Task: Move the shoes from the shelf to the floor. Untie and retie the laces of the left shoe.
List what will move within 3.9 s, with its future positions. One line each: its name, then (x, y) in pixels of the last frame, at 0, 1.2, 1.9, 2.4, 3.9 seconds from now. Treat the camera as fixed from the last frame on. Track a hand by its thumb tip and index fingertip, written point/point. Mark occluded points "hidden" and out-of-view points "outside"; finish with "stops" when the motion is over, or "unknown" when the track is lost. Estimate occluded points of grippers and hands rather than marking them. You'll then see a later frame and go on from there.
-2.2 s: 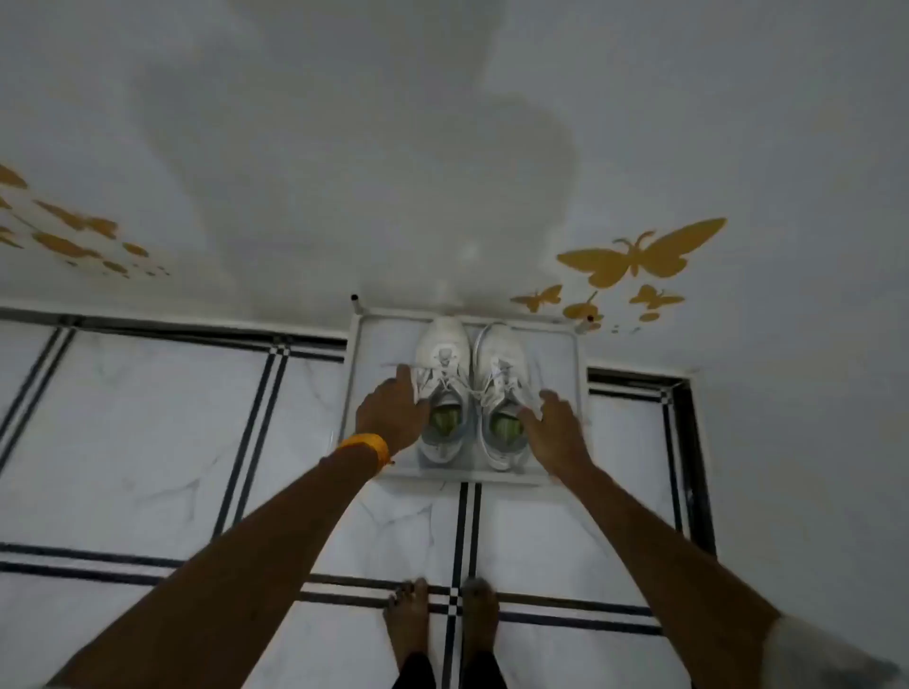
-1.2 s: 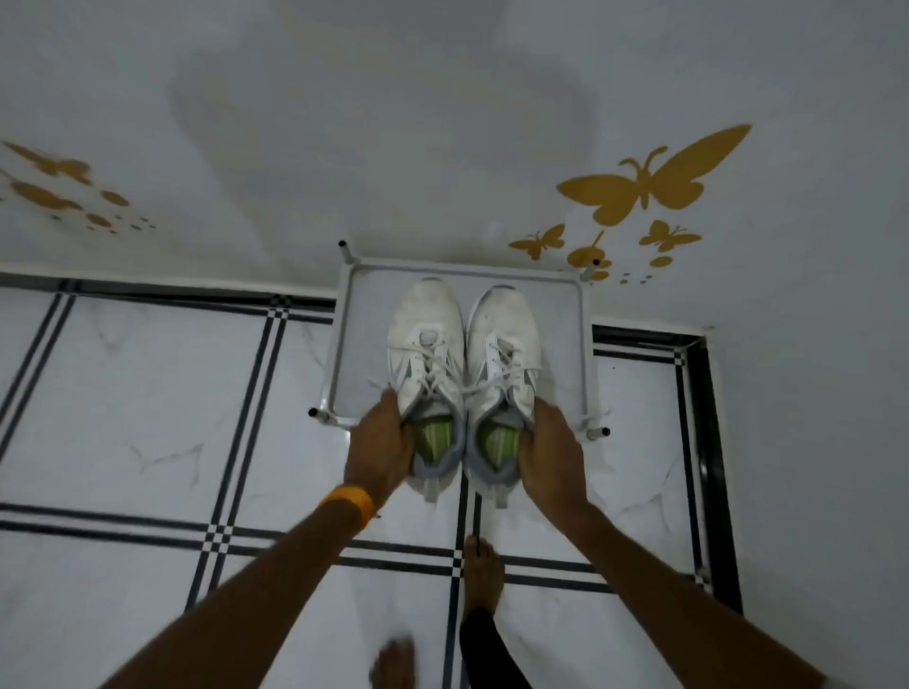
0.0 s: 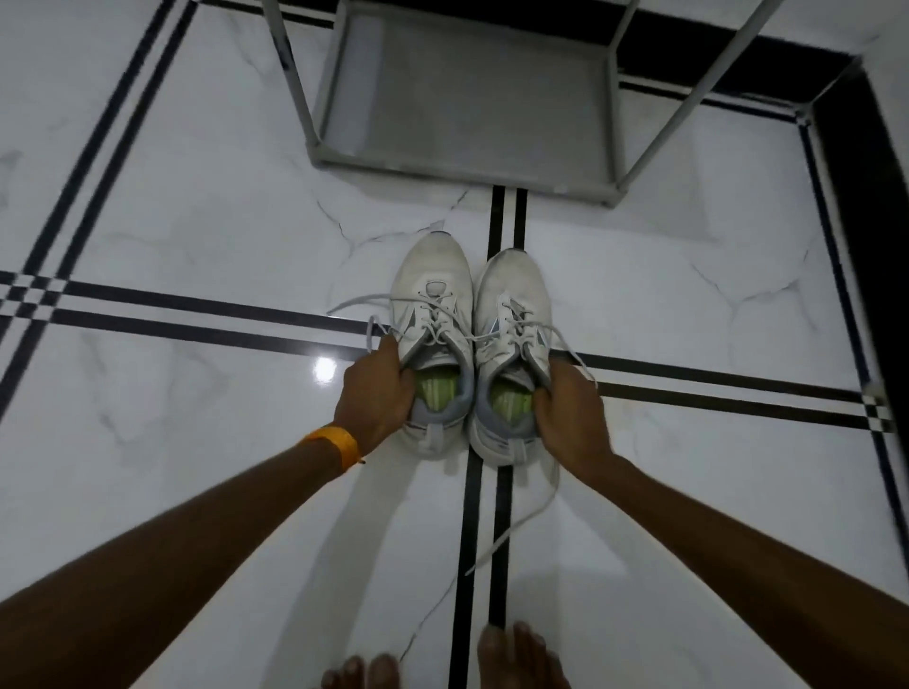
white sneaker with green insole: (433, 344) (431, 363) (429, 380) (431, 407) (433, 401)
left hand: (408, 361)/(400, 345) (429, 341)/(407, 342) (384, 301)/(364, 292) (428, 213)/(420, 188) (444, 187)/(430, 172)
right hand: (543, 386)/(542, 380) (444, 342)/(485, 348) (494, 302)/(529, 311) (445, 62)/(433, 64) outside

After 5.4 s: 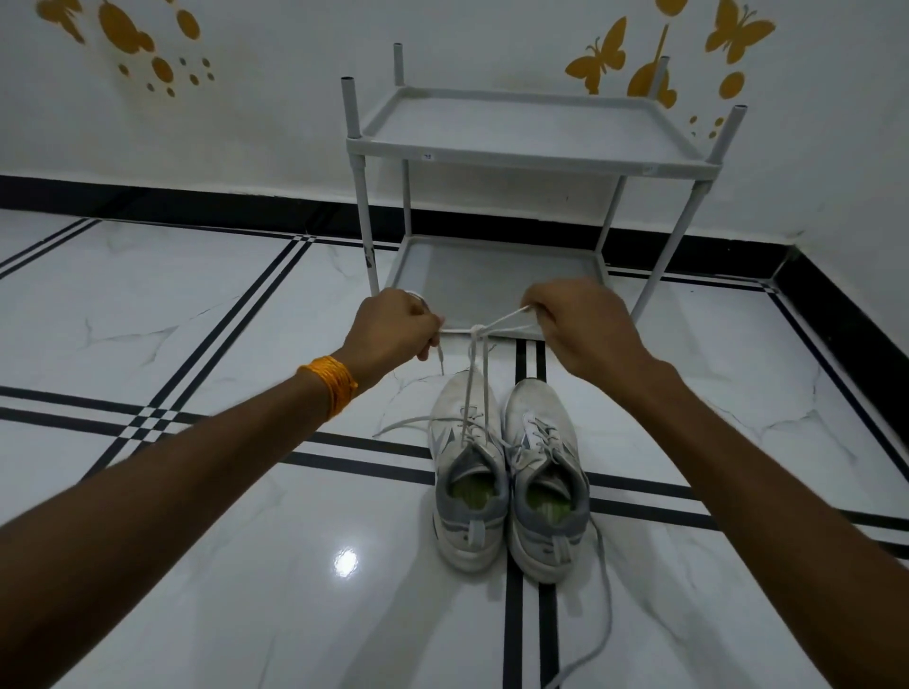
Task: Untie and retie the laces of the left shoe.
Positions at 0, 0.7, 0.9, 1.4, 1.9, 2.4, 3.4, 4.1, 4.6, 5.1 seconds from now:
left hand: (433, 311)/(433, 342) (335, 439)/(323, 455) (434, 429)/(426, 427) (417, 457)/(431, 431) (415, 465)/(431, 442) (438, 466)/(428, 463) (460, 419)/(462, 423) (466, 424)/(443, 416) (473, 424)/(474, 415) (480, 418)/(476, 415)
right hand: (540, 298)/(526, 301) (633, 468)/(628, 437) (547, 423)/(541, 415) (500, 440)/(502, 451) (498, 451)/(504, 456) (471, 432)/(458, 423) (469, 426)/(466, 421) (471, 434)/(469, 422) (478, 429)/(474, 423) (477, 434)/(466, 426)

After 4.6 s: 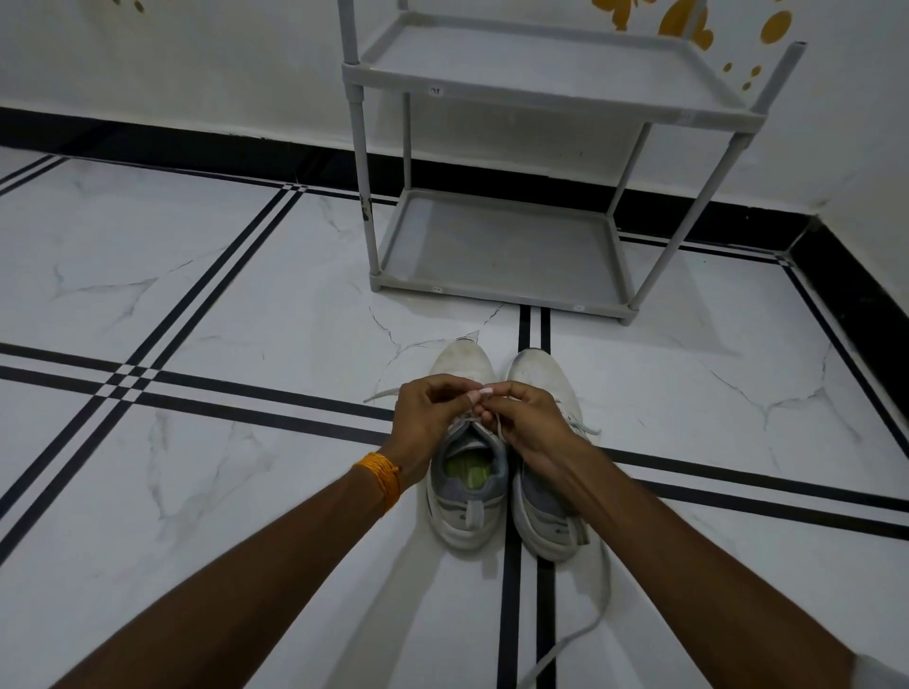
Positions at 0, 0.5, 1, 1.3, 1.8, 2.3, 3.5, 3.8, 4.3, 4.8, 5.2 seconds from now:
left hand: (476, 394)/(477, 385) (484, 388)/(480, 385) (474, 389)/(463, 385) (472, 393)/(471, 391) (470, 402)/(467, 410) (462, 399)/(467, 408) (435, 420)/(415, 401) (416, 410)/(410, 406) (407, 409)/(391, 400) (379, 424)/(380, 425) (407, 402)/(408, 367)
right hand: (480, 399)/(477, 393) (479, 404)/(468, 396) (474, 405)/(480, 394) (472, 410)/(474, 399) (482, 408)/(476, 404) (473, 397)/(486, 402) (492, 411)/(504, 413) (490, 412)/(501, 425) (495, 419)/(519, 439) (519, 417)/(537, 439) (486, 416)/(512, 373)

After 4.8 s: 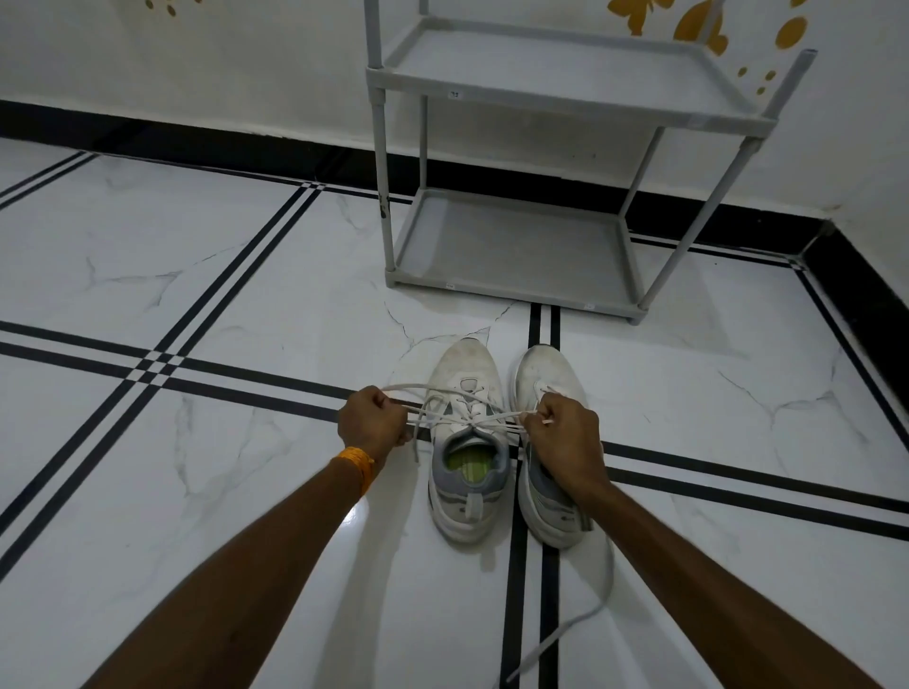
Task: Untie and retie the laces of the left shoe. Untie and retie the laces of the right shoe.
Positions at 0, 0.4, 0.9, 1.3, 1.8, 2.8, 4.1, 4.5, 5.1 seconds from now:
white sneaker with green insole: (467, 440) (472, 443) (472, 445) (464, 443) (414, 433) (421, 446) stops
white sneaker with green insole: (554, 448) (554, 448) (554, 448) (554, 448) (554, 448) (566, 451) (571, 461) (581, 466) (580, 466)
left hand: (393, 413)/(394, 414) (421, 391)/(423, 358) (455, 404)/(452, 433) (445, 401)/(441, 423) (388, 388)/(384, 407) (544, 421)/(546, 430) (535, 368)/(507, 368) (584, 337)/(574, 339) (575, 330)/(560, 334)
right hand: (529, 409)/(545, 429) (496, 406)/(523, 365) (488, 404)/(492, 428) (478, 413)/(489, 435) (422, 397)/(413, 410) (581, 438)/(593, 439) (605, 346)/(635, 372) (583, 288)/(595, 298) (594, 329)/(593, 343)

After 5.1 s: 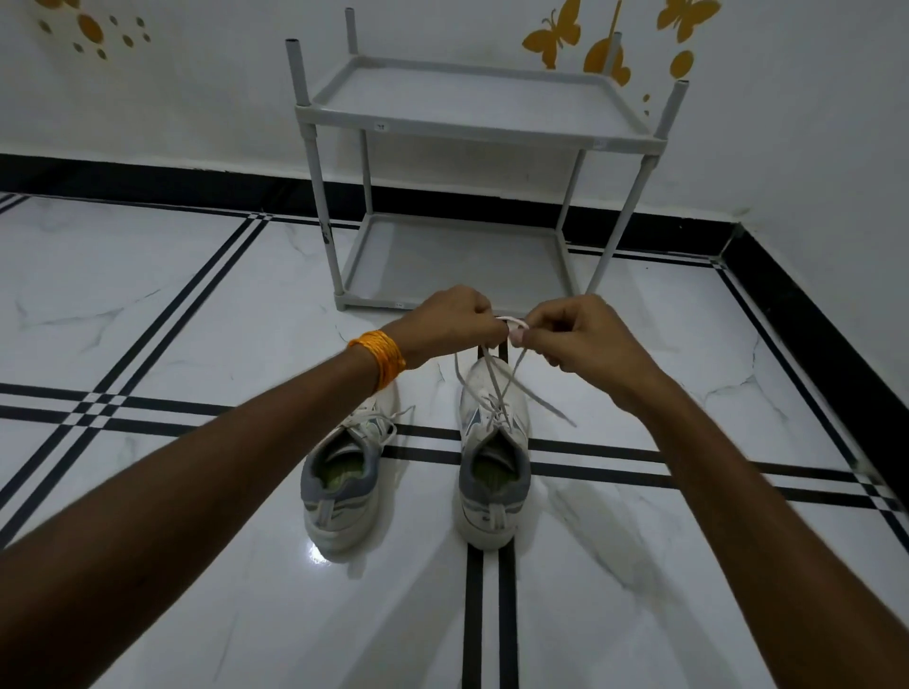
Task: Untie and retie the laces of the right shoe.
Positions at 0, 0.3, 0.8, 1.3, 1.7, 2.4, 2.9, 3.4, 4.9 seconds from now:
white sneaker with green insole: (493, 455) (491, 453) (490, 454) (491, 454) (493, 453) (475, 446) (470, 448) stops
left hand: (501, 335)/(487, 339) (490, 396)/(482, 354) (506, 325)/(484, 308) (495, 330)/(499, 356) (459, 347)/(442, 344) (453, 405)/(455, 390) (457, 428)/(450, 420) (441, 432)/(449, 422) (467, 400)/(472, 391)
right hand: (514, 332)/(515, 345) (509, 249)/(510, 276) (526, 242)/(516, 238) (517, 318)/(511, 333) (554, 349)/(562, 362) (514, 425)/(522, 409) (502, 430)/(510, 439) (491, 423)/(500, 441) (473, 406)/(472, 392)

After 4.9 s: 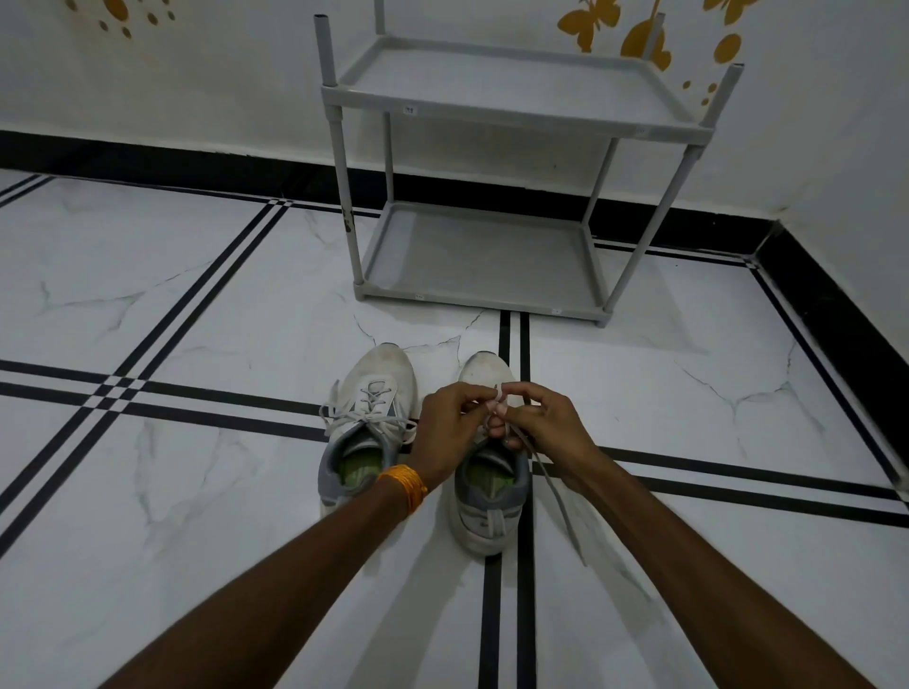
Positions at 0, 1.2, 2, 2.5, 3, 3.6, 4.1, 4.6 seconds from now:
left hand: (491, 400)/(495, 390) (505, 404)/(491, 410) (481, 426)/(488, 435) (487, 421)/(491, 431) (451, 417)/(456, 422) (428, 428)/(437, 400) (410, 430)/(415, 417) (455, 418)/(458, 386)
right hand: (497, 406)/(496, 391) (499, 424)/(504, 410) (504, 425)/(505, 422) (496, 416)/(500, 418) (548, 456)/(555, 470) (555, 447)/(560, 455) (554, 467)/(555, 445) (554, 438)/(565, 428)

